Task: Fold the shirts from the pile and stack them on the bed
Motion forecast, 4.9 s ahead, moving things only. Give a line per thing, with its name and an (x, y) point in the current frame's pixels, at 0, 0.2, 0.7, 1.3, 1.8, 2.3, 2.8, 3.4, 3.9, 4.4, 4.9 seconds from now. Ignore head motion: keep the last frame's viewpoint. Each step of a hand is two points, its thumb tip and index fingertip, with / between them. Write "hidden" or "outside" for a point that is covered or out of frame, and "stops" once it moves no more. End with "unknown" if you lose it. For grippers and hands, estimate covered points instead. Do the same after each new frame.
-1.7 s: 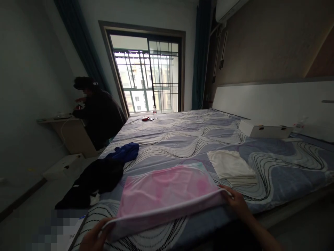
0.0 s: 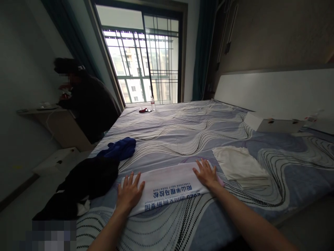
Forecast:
pink and white printed T-shirt: (168, 186) (168, 186) (171, 183) (168, 188) (168, 189) (169, 185) (187, 179) (194, 178) (192, 180) (167, 198) (171, 198)
left hand: (143, 182)/(139, 173) (142, 182)/(137, 174) (141, 182)/(136, 174) (122, 189)/(123, 179) (110, 191)/(116, 184) (111, 193)/(116, 186) (117, 191)/(119, 183) (178, 202)/(171, 184) (168, 196)/(171, 183) (136, 230)/(142, 212) (165, 197)/(166, 182)
right hand: (194, 168)/(197, 160) (199, 165)/(204, 159) (147, 193)/(151, 177) (212, 169)/(214, 162) (144, 224)/(147, 197) (124, 207)/(127, 191) (196, 167)/(192, 164) (211, 173)/(211, 169) (206, 179)/(203, 173) unknown

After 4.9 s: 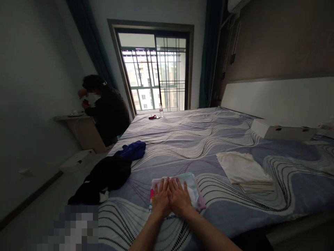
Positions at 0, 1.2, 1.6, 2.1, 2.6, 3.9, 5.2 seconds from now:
pink and white printed T-shirt: (176, 195) (176, 194) (177, 195) (176, 194) (176, 196) (214, 200) (238, 168)
left hand: (171, 193)/(173, 180) (157, 189)/(156, 180) (166, 183)/(164, 171) (170, 187)/(167, 176) (167, 191)/(163, 179) (196, 195)/(192, 188) (219, 159)/(219, 162)
right hand: (170, 190)/(169, 179) (193, 185)/(195, 176) (174, 183)/(174, 172) (181, 179)/(183, 170) (177, 195)/(178, 182) (232, 196)/(229, 189) (233, 157)/(234, 157)

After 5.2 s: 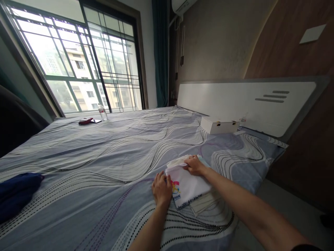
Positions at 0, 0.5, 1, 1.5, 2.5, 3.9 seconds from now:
blue polo shirt: (17, 193) (17, 193) (17, 193) (17, 193) (17, 193) (30, 198)
left hand: (167, 176)/(169, 178) (180, 183)/(176, 169) (188, 187)/(179, 170) (189, 196)/(178, 171) outside (24, 224)/(26, 211)
right hand: (184, 167)/(185, 166) (182, 166)/(184, 158) (187, 167)/(190, 159) (190, 172)/(196, 161) outside/(93, 245) outside/(83, 238)

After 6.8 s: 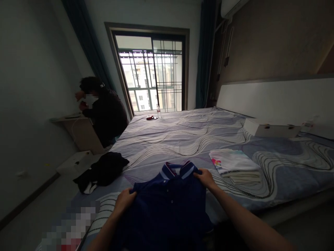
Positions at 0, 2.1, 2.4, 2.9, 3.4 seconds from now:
blue polo shirt: (167, 209) (175, 228) (180, 219) (169, 201) (165, 184)
right hand: (194, 176)/(193, 176) (193, 171)/(194, 173) (195, 171)/(195, 172) (192, 166)/(193, 166) (183, 148)/(186, 149)

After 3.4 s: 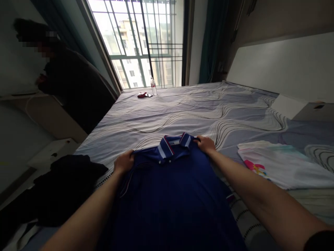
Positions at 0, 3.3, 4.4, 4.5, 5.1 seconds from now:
blue polo shirt: (170, 199) outside (178, 206) (177, 206) (184, 210)
left hand: (135, 153)/(135, 153) outside (133, 172)/(125, 177) (130, 172)/(118, 176) (134, 172)/(131, 174)
right hand: (194, 140)/(196, 140) outside (206, 162)/(208, 160) (197, 166)/(200, 164) (219, 152)/(217, 143)

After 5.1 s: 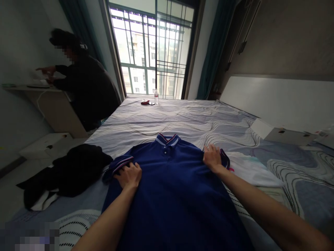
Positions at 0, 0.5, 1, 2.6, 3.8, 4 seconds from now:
blue polo shirt: (171, 197) (166, 186) (168, 187) (173, 230) (164, 194) (162, 195)
left hand: (136, 164)/(132, 166) (149, 153)/(148, 146) (145, 144)/(140, 139) outside (116, 159)/(107, 155) (116, 156)/(102, 149)
right hand: (202, 155)/(202, 149) (175, 152)/(176, 146) (177, 145)/(178, 140) (252, 235)/(249, 221) (178, 178)/(183, 166) (179, 178)/(183, 166)

